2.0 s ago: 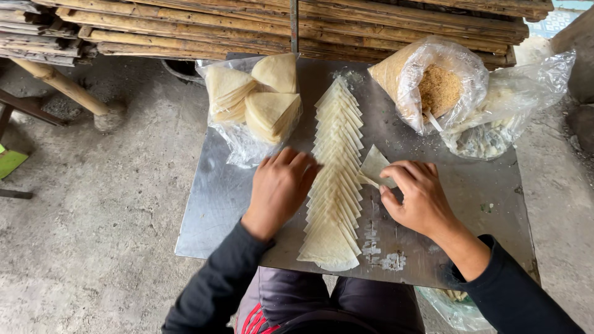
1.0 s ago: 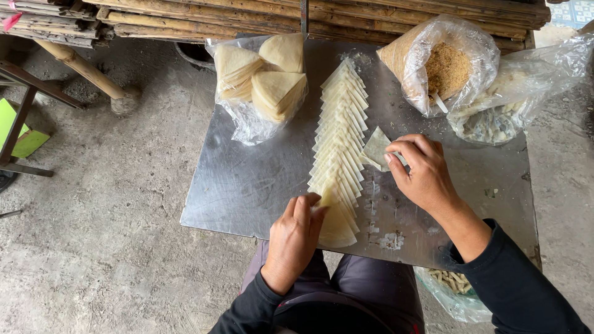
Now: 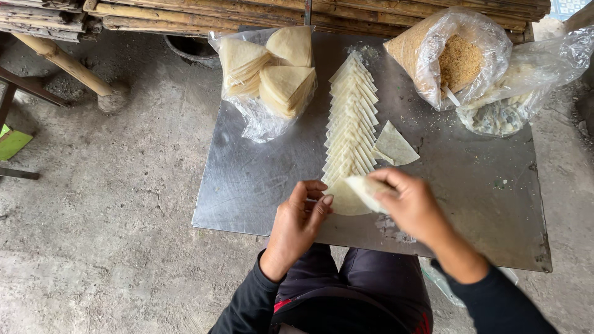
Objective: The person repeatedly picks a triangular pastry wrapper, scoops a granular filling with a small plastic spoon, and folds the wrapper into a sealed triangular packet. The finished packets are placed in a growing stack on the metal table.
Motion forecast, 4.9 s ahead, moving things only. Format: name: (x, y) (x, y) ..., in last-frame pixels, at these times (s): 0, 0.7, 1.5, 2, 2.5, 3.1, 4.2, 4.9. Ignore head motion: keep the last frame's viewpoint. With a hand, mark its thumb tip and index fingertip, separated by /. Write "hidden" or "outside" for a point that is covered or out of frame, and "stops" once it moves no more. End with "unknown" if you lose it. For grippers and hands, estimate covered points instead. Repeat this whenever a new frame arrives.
triangular pastry wrapper: (369, 193) (389, 133) (392, 127) (392, 127) (392, 127) hidden hidden hidden
triangular pastry wrapper: (346, 199) (346, 199) (338, 194) (354, 174) (427, 103) (389, 133) (389, 133) hidden
triangular pastry wrapper: hidden hidden hidden (339, 173) (339, 173) (339, 173) (405, 149) (393, 135)
triangular pastry wrapper: hidden hidden hidden hidden hidden hidden (354, 175) (360, 190)
left hand: (330, 200)/(323, 189) (336, 204)/(332, 192) (328, 187)/(321, 185) (325, 182)/(321, 175) (335, 192)/(326, 179) (331, 187)/(321, 178) (339, 185)/(334, 171) (348, 194)/(340, 177)
right hand: (372, 191)/(366, 183) (396, 124)/(393, 113) (335, 213)/(340, 183) (354, 184)/(353, 178) (436, 101)/(439, 95) (353, 189)/(353, 166) (413, 145)/(412, 135) (356, 212)/(365, 192)

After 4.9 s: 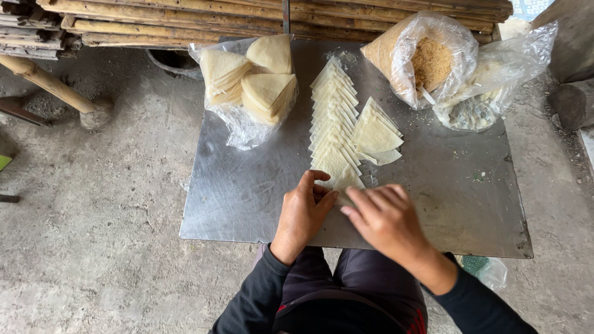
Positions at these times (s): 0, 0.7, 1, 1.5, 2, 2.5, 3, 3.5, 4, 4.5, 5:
small white plastic spoon: (427, 96) (430, 82) (425, 88) (437, 82) (404, 149) (362, 196) (354, 201) (429, 147) (433, 83) (433, 85) (400, 162)
left hand: (335, 193)/(326, 177) (334, 194)/(325, 183) (332, 196)/(324, 188) (334, 194)/(326, 186) (333, 199)/(325, 189) (326, 200)/(320, 190) stops
right hand: (344, 210)/(351, 190) (435, 87)/(441, 80) (434, 86)/(432, 84) (449, 85)/(445, 82) (422, 157)/(417, 151) (382, 200)/(380, 194) (378, 214)/(370, 202) (452, 165)/(452, 154) (448, 86)/(445, 85) (448, 86)/(444, 83) (422, 168)/(417, 163)

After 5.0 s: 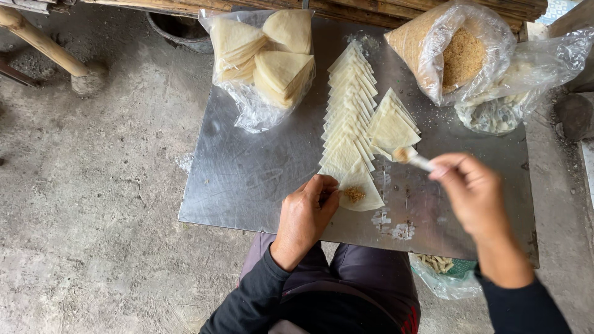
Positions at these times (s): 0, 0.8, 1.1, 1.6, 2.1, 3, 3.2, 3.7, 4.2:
small white plastic spoon: (417, 161) (375, 192) (473, 104) (459, 90) stops
left hand: (336, 192)/(331, 182) (338, 194)/(332, 185) (337, 194)/(332, 189) (339, 195)/(336, 191) (344, 207)/(340, 194) (352, 217)/(350, 209) (354, 217)/(351, 207) (348, 218)/(351, 208) (349, 225)/(356, 210)
right hand: (438, 169)/(433, 163) (390, 205)/(392, 195) (495, 124)/(491, 125) (398, 193)/(395, 179) (386, 214)/(377, 204) (380, 222)/(375, 212) (375, 221)/(371, 209) (365, 222)/(363, 210) (368, 222)/(366, 210)

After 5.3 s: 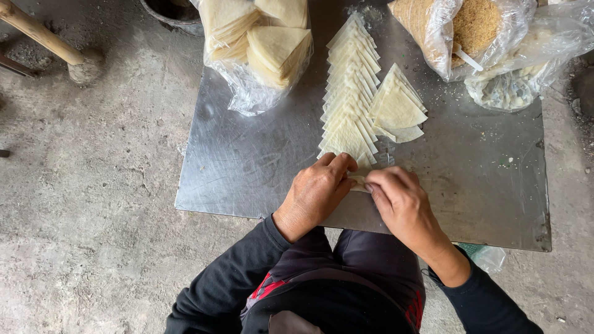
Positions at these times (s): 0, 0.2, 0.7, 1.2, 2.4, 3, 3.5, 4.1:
left hand: (352, 182)/(350, 169) (353, 181)/(350, 175) (348, 184)/(344, 179) (350, 179)/(345, 171) (351, 179)/(345, 172) (336, 176)/(340, 161) (326, 169)/(328, 154) (325, 170)/(324, 153)
right hand: (369, 186)/(369, 176) (365, 196)/(364, 183) (362, 194)/(367, 180) (359, 192)/(359, 177) (364, 186)/(364, 177) (350, 204)/(364, 170) (364, 185)/(369, 162) (583, 261)/outside

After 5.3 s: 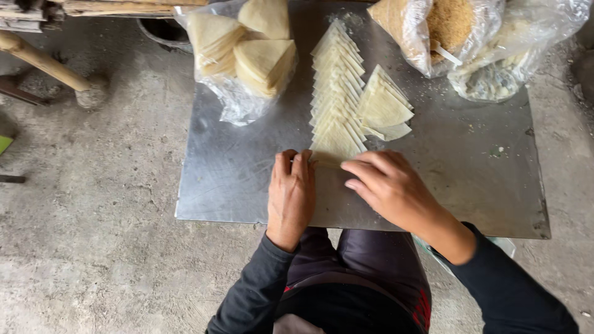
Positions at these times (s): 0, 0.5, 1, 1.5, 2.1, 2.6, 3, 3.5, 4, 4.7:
small white plastic spoon: (447, 55) (447, 55) (447, 55) (447, 55) (443, 52) (441, 31) (445, 49) (449, 46) (449, 73) (361, 167)
triangular pastry wrapper: (336, 147) (339, 142) (373, 108) (384, 107) stops
triangular pastry wrapper: hidden hidden (338, 140) (347, 156) (350, 166) stops
left hand: (313, 163)/(306, 150) (308, 170)/(310, 152) (321, 162)/(323, 148) (335, 171)/(326, 151) (331, 173)/(324, 160) stops
right hand: (352, 184)/(350, 164) (351, 142)/(351, 142) (385, 101)/(382, 103) (354, 184)/(350, 174) (451, 54)/(454, 51) (462, 38)/(449, 36) (462, 51)/(456, 51) (464, 48)/(458, 45) (469, 82)/(466, 75) (384, 172)/(380, 166)

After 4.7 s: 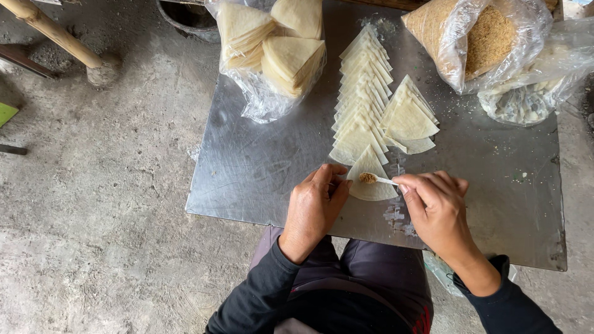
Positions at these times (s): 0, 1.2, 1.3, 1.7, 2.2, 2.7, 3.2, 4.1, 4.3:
small white plastic spoon: (382, 180) (503, 65) (484, 67) (490, 69) stops
left hand: (348, 183)/(342, 170) (351, 183)/(345, 174) (348, 184)/(347, 175) (355, 186)/(353, 180) (359, 189)/(359, 178) (361, 191)/(362, 177) (358, 199)/(362, 182) (358, 201)/(361, 190) (359, 202)/(358, 192)
right hand: (403, 186)/(399, 179) (532, 83)/(519, 76) (514, 76)/(507, 69) (397, 201)/(392, 189) (391, 195)/(385, 185) (376, 194)/(377, 182) (376, 206)/(371, 190) (378, 200)/(373, 193) (376, 199)/(373, 191)

